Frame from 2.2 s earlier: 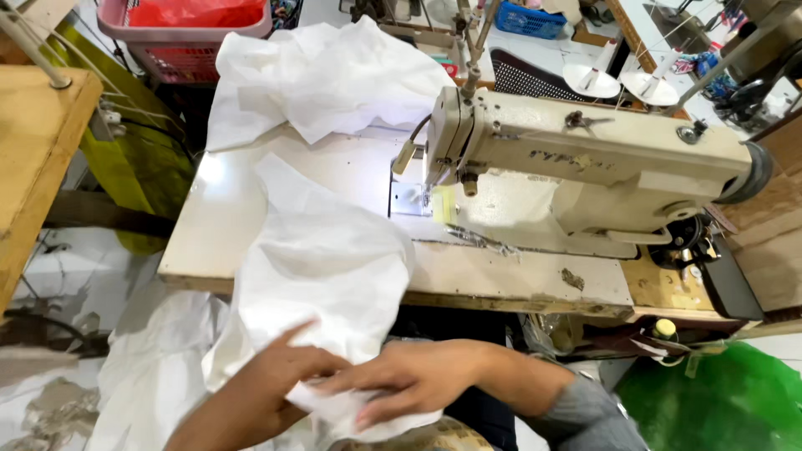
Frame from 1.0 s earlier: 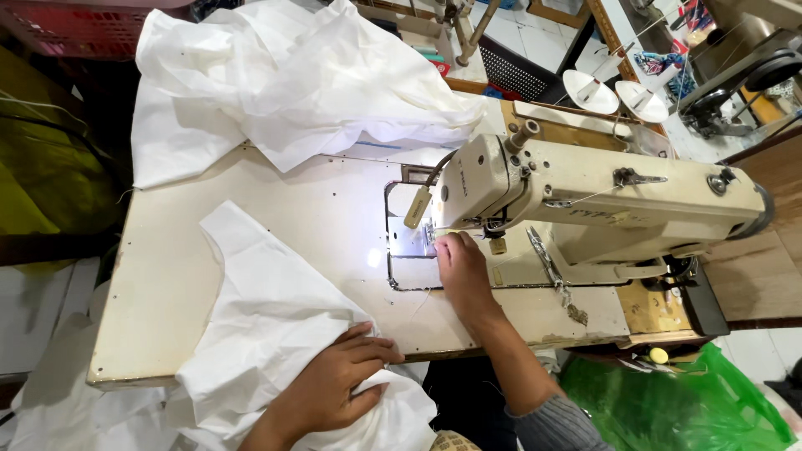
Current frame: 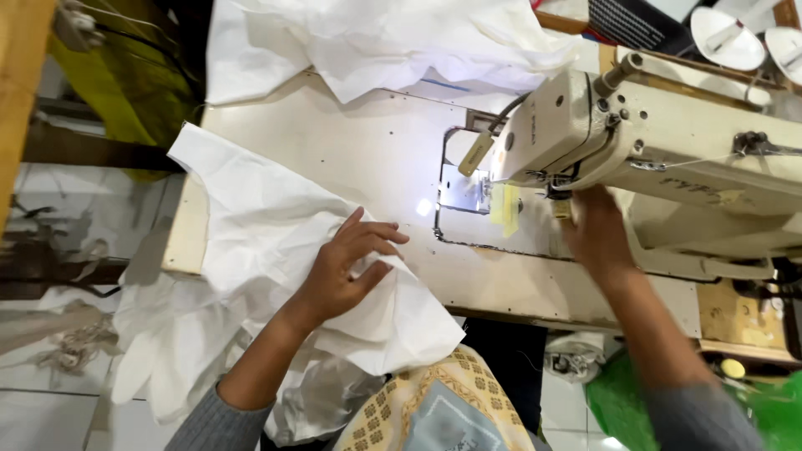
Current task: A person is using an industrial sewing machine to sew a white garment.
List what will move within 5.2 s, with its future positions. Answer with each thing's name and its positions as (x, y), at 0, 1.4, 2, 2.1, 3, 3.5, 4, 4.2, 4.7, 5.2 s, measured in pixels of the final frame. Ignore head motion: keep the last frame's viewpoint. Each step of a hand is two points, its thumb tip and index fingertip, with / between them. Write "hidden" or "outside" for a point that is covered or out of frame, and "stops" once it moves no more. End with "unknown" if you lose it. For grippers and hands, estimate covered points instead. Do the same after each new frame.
white garment: (291, 257) (294, 343) (335, 358) (335, 368) (380, 364) (386, 357) (393, 353) (391, 355) (385, 356) (359, 376)
metal thread snips: (613, 241) (613, 241) (613, 241) (613, 241) (613, 241) (582, 262) (543, 290) (526, 293) (593, 238) (601, 255)
left hand: (392, 265)/(394, 262) (329, 396)/(366, 374) (441, 261)/(453, 241) (371, 247)/(382, 242) (480, 279)/(477, 284) (474, 290)/(501, 286) (474, 291)/(505, 271) (475, 295)/(509, 277) (466, 288)/(483, 249) (424, 324)/(451, 270)
right hand: (563, 211)/(567, 179) (474, 367)/(460, 344) (394, 429)/(406, 345) (347, 402)/(353, 392) (483, 316)/(501, 260) (579, 228)/(593, 202) (536, 294)/(516, 277) (517, 297)/(505, 284) (585, 238)/(594, 231) (482, 302)/(474, 314)

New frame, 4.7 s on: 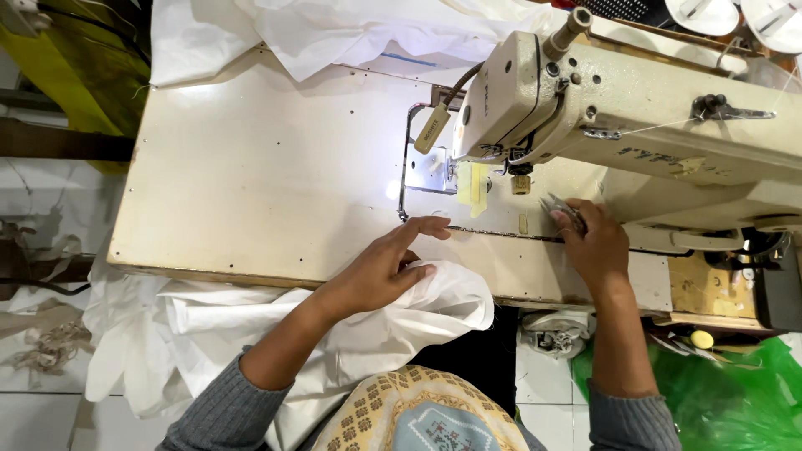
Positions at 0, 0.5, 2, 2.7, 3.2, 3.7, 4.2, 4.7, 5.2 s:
white garment: (345, 341) (319, 362) (323, 362) (282, 357) (290, 366) (301, 389) (291, 387) (292, 388) (301, 371)
left hand: (428, 267)/(445, 227) (386, 306)/(413, 250) (401, 297)/(408, 278) (396, 295)/(405, 270) (391, 307)/(407, 275) (398, 305)/(399, 291) (346, 313)/(364, 326) (349, 323)/(362, 335) (375, 297)/(379, 295)
right hand: (557, 212)/(568, 205) (447, 281)/(439, 294) (437, 268)/(429, 286) (414, 289)/(424, 283) (414, 296)/(435, 304) (408, 294)/(419, 294) (403, 309)/(403, 322) (414, 298)/(401, 312) (470, 315)/(467, 319)

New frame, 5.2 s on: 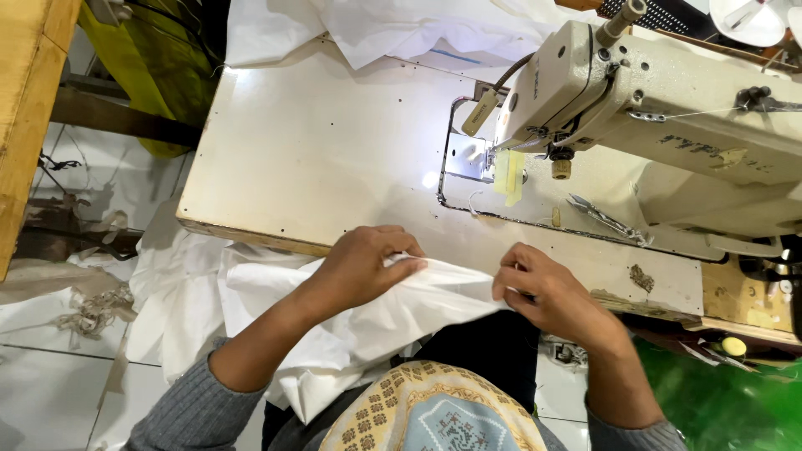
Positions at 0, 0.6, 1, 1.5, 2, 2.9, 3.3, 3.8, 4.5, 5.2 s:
white garment: (345, 328) (337, 325) (342, 260) (380, 269) (366, 261) (364, 250) (359, 259) (366, 256) (360, 260) (366, 249)
left hand: (417, 264)/(421, 264) (328, 311)/(333, 297) (440, 156)/(442, 128) (465, 205)/(468, 181) (460, 208)/(487, 189) (450, 207)/(455, 207) (446, 211)/(450, 211) (449, 199)/(453, 200) (449, 199)/(451, 197) (464, 192)/(461, 193)
right hand: (505, 291)/(502, 294) (406, 312)/(378, 316) (456, 214)/(448, 185) (491, 268)/(493, 236) (474, 221)/(468, 207) (507, 199)/(500, 191) (460, 223)/(480, 200) (475, 213)/(479, 208) (474, 213)/(465, 195) (455, 218)/(474, 194)

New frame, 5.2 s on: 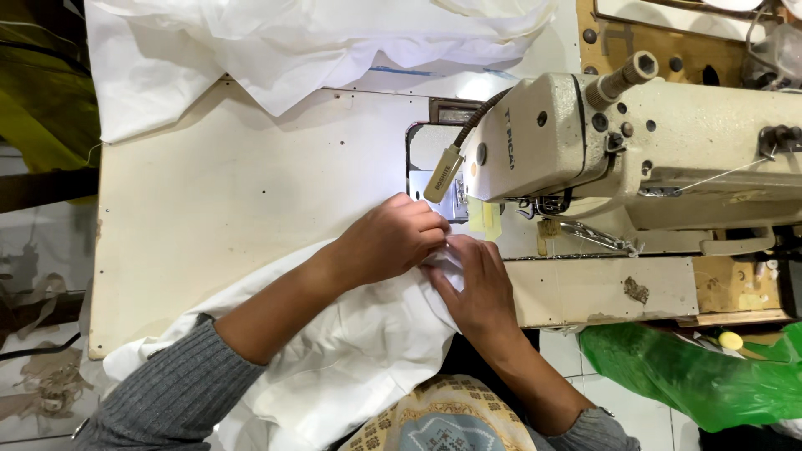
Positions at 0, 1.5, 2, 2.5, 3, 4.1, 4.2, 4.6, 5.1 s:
white garment: (338, 332) (342, 336) (343, 336) (300, 327) (338, 289) (330, 257) (330, 259) (330, 260) (293, 267)
left hand: (439, 241)/(435, 243) (436, 228)/(434, 235) (429, 230)/(430, 237) (444, 304)/(438, 250) (448, 257)/(457, 215) (443, 235)/(469, 218) (444, 235)/(470, 219) (440, 235)/(464, 219) (427, 303)/(444, 294)
right hand: (432, 270)/(450, 242) (446, 258)/(444, 251) (445, 265)/(439, 255) (447, 291)/(446, 260) (453, 251)/(461, 219) (450, 257)/(468, 222) (450, 257)/(468, 224) (448, 255)/(468, 221) (468, 303)/(478, 298)

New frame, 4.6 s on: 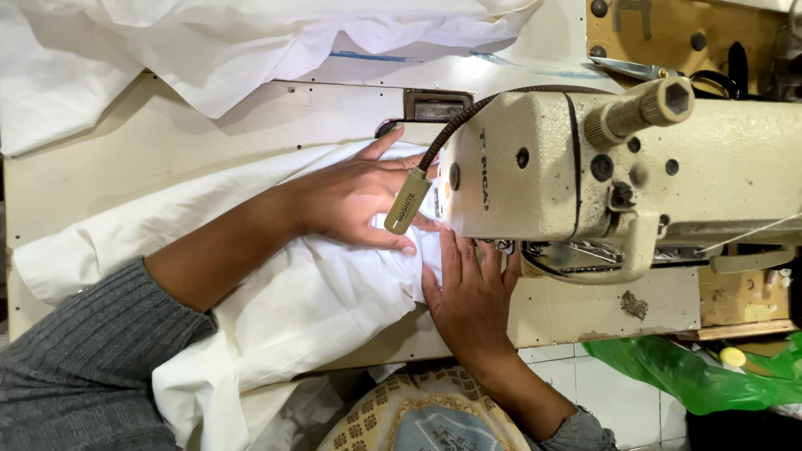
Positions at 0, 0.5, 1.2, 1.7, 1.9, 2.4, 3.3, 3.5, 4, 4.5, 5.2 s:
white garment: (288, 278) (238, 296) (239, 325) (240, 331) (243, 332) (243, 345) (240, 353) (239, 354) (240, 349) (252, 333) (250, 311)
left hand: (412, 251)/(441, 230) (396, 329)/(415, 319) (409, 292)/(413, 252) (422, 285)/(420, 266) (412, 297)/(416, 299) (433, 334)/(422, 284) (412, 303)/(435, 295) (435, 334)/(444, 324) (434, 328)/(438, 330) (447, 320)/(455, 299) (425, 319)/(436, 320)
right hand: (426, 265)/(447, 229) (443, 328)/(454, 322) (469, 272)/(442, 262) (461, 288)/(456, 273) (462, 286)/(462, 275) (478, 273)/(472, 270) (473, 271)/(453, 264) (478, 292)/(459, 282) (465, 312)/(461, 311) (479, 335)/(475, 330) (459, 320)/(450, 314)

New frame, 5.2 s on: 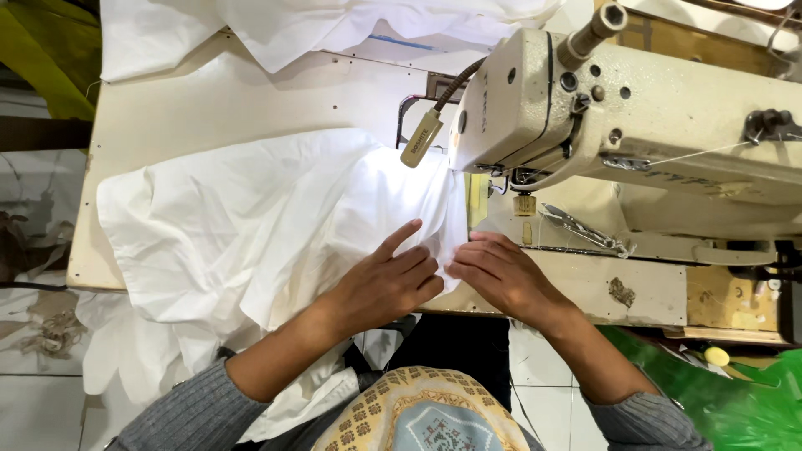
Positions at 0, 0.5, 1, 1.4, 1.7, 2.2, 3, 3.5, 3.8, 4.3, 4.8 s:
left hand: (426, 276)/(436, 276) (408, 290)/(436, 250) (434, 280)/(449, 262) (429, 287)/(443, 282) (434, 282)/(449, 273) (433, 304)/(452, 278) (436, 303)/(455, 277) (433, 307)/(456, 277) (430, 306)/(457, 278) (431, 308)/(456, 274) (423, 302)/(456, 277)
right hand: (456, 274)/(449, 267) (451, 268)/(448, 270) (466, 287)/(450, 279) (467, 259)/(450, 253) (454, 256)/(441, 256) (448, 247)/(460, 257) (453, 252)/(457, 258) (454, 251)/(438, 259) (453, 247)/(461, 258) (455, 249)/(454, 257) (466, 282)/(444, 260)

